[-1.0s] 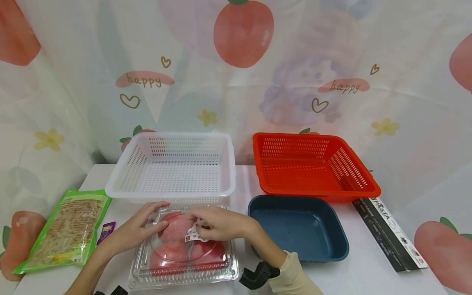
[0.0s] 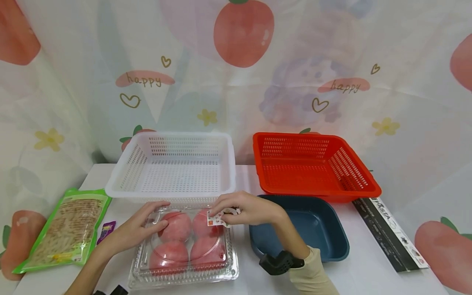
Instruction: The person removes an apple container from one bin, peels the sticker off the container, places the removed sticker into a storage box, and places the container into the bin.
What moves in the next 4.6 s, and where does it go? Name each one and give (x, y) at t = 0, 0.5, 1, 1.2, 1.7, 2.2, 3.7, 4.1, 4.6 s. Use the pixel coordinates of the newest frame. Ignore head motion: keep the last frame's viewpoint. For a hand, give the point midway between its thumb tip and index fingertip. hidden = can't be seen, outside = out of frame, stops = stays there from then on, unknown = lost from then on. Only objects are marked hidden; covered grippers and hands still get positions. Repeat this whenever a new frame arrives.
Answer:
small white and red sticker: (220, 218) (256, 218) (276, 225) (279, 224) (280, 229) (279, 236) (276, 233) stops
right hand: (225, 217) (265, 216) (283, 220) (285, 220) (283, 225) (282, 231) (280, 231) stops

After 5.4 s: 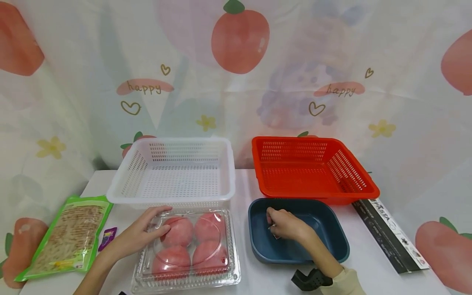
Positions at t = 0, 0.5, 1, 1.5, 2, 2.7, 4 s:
right hand: (279, 227) (279, 233) (280, 232) (280, 231) (282, 232) (288, 233) (297, 235)

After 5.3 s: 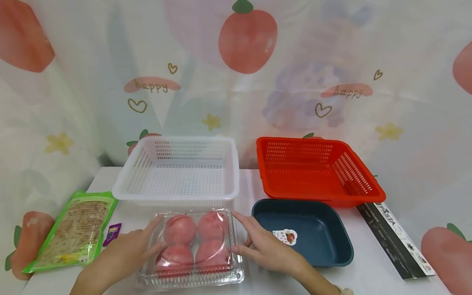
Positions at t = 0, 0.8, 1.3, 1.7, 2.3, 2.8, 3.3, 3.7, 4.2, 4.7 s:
clear plastic container of red apples: (192, 247) (190, 247) (195, 243) (202, 229) (213, 219) (211, 217) (200, 205) (190, 186) (186, 157) (186, 166)
left hand: (175, 228) (166, 232) (167, 230) (175, 209) (172, 203) (170, 200) (158, 186) (156, 172) (160, 148) (163, 155)
right hand: (239, 229) (232, 237) (241, 237) (254, 217) (272, 204) (269, 200) (255, 192) (242, 177) (232, 148) (222, 158)

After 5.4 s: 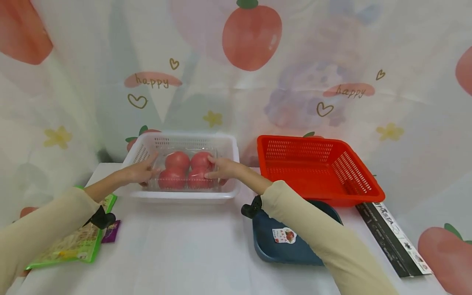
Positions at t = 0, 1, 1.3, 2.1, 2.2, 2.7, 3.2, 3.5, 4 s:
left hand: (168, 161) (170, 166) (170, 167) (186, 188) (186, 188) (190, 192) stops
right hand: (215, 166) (216, 169) (216, 167) (247, 179) (249, 180) (258, 181) (264, 182) (264, 185) (267, 187)

